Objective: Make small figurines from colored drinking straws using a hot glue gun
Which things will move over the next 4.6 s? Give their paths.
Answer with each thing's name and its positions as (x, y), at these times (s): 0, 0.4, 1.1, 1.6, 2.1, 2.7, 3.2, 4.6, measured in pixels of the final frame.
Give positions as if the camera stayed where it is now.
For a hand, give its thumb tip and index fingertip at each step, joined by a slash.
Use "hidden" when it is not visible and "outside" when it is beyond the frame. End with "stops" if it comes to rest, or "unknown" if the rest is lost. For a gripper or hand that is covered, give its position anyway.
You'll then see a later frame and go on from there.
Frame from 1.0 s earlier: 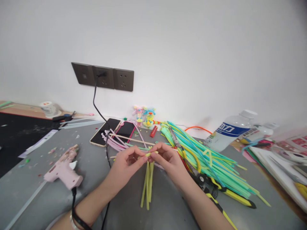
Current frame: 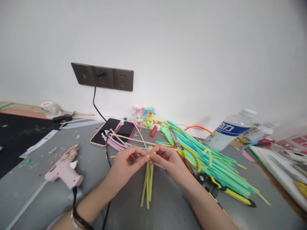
yellow-green fuzzy craft stem: (148, 156) (150, 159) (152, 166) (146, 155) (146, 153) (147, 153) stops
left hand: (148, 157)/(147, 159) (148, 158)/(148, 161) (149, 163)/(151, 168) (144, 155)/(146, 158) (145, 154)/(145, 156) (148, 155)/(147, 156) (149, 156)/(148, 158) (147, 155)/(147, 160)
right hand: (149, 154)/(149, 157) (152, 155)/(150, 160) (152, 163)/(156, 159) (157, 152)/(164, 156) (154, 153)/(155, 157) (149, 154)/(151, 155) (150, 155)/(150, 158) (147, 156)/(148, 160)

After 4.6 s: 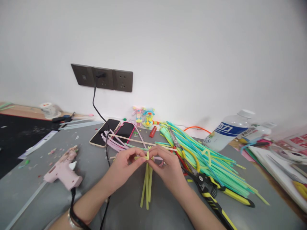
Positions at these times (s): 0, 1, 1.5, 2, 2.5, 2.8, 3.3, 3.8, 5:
yellow-green fuzzy craft stem: (147, 155) (147, 152) (147, 153) (146, 152) (143, 152) (142, 150) (144, 152) (147, 154) (151, 167)
left hand: (146, 156)/(146, 161) (146, 153)/(146, 158) (148, 155)/(147, 159) (146, 154)/(145, 156) (145, 154)/(144, 155) (145, 156)/(146, 157) (145, 157)/(145, 163) (147, 156)/(145, 165) (150, 159)/(148, 167)
right hand: (147, 157)/(148, 161) (151, 154)/(159, 158) (153, 153)/(156, 156) (152, 153)/(153, 156) (149, 155)/(147, 155) (148, 156)/(144, 156) (152, 150)/(151, 155) (148, 155)/(146, 153) (148, 156)/(148, 161)

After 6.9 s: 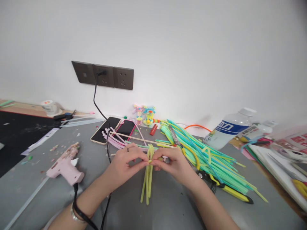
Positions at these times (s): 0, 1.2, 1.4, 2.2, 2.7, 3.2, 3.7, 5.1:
yellow-green fuzzy craft stem: (150, 162) hidden hidden hidden hidden hidden hidden (137, 173)
yellow-green fuzzy craft stem: hidden (170, 151) (170, 145) (164, 149) (164, 150) (165, 150) (163, 149) (150, 144)
left hand: (148, 162)/(148, 164) (141, 148)/(143, 154) (143, 150)/(144, 151) (145, 153)/(145, 152) (144, 152)/(145, 152) (143, 155)/(146, 155) (144, 155)/(145, 157) (148, 151)/(141, 158)
right hand: (149, 162)/(151, 166) (163, 139)/(167, 150) (163, 141)/(168, 146) (152, 147)/(156, 150) (151, 148)/(153, 152) (151, 149)/(151, 151) (154, 147)/(153, 151) (165, 141)/(163, 147)

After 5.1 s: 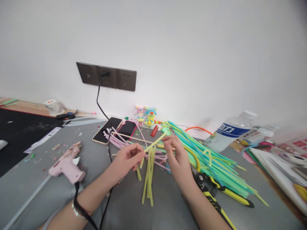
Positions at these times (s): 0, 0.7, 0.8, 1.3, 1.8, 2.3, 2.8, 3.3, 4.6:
yellow-green fuzzy craft stem: (152, 145) (147, 153) (146, 153) (144, 154) (146, 165) (146, 158) (154, 152) (155, 149) (152, 164)
left hand: (149, 151)/(143, 158) (145, 152)/(143, 159) (145, 151)/(143, 157) (144, 149)/(142, 157) (145, 151)/(142, 160) (149, 151)/(144, 158) (146, 147)/(143, 151) (151, 155)/(146, 160) (155, 173)/(148, 177)
right hand: (167, 142)/(164, 148) (150, 153)/(150, 158) (149, 154)/(149, 160) (146, 156)/(146, 163) (141, 162)/(145, 169) (144, 159)/(147, 165) (151, 153)/(152, 150) (151, 154)/(151, 150) (152, 161)/(151, 164)

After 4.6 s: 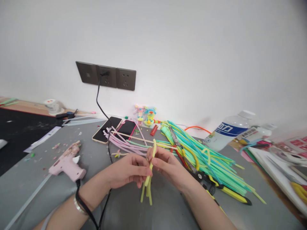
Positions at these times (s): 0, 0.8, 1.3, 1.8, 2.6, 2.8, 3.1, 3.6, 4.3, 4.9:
yellow-green fuzzy craft stem: (152, 163) (150, 159) (148, 159) (146, 158) (151, 156) (149, 153) (151, 152) (153, 160) (150, 168) (149, 169)
left hand: (154, 171)/(148, 175) (153, 165)/(148, 166) (152, 161)/(143, 164) (147, 151)/(141, 156) (147, 150)/(144, 152) (149, 153)/(146, 152) (149, 155)/(147, 154) (154, 166)/(149, 168) (154, 172)/(151, 173) (153, 166)/(149, 172)
right hand: (151, 159)/(150, 162) (148, 157)/(150, 161) (149, 155)/(150, 159) (150, 157)/(144, 157) (149, 156)/(142, 151) (151, 153)/(145, 151) (151, 151)/(149, 155) (150, 154)/(155, 163) (148, 162)/(151, 165) (148, 159)/(151, 160)

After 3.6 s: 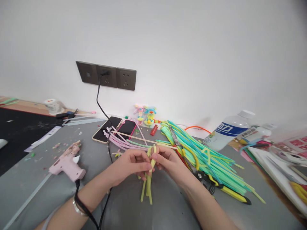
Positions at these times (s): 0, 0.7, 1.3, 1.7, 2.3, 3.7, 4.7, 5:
yellow-green fuzzy craft stem: (153, 160) (150, 168) (150, 169) (150, 168) (149, 167) (149, 160) (148, 155) (149, 157)
left hand: (155, 166)/(149, 167) (154, 172)/(152, 172) (153, 165)/(149, 171) (155, 166)/(154, 171) (154, 167)/(154, 172) (150, 153)/(148, 152) (148, 157)/(149, 158) (147, 158)/(148, 162)
right hand: (151, 153)/(155, 162) (148, 161)/(151, 165) (148, 159)/(151, 160) (147, 158)/(151, 159) (147, 158)/(151, 160) (151, 156)/(147, 159) (152, 153)/(149, 158) (151, 155)/(151, 160)

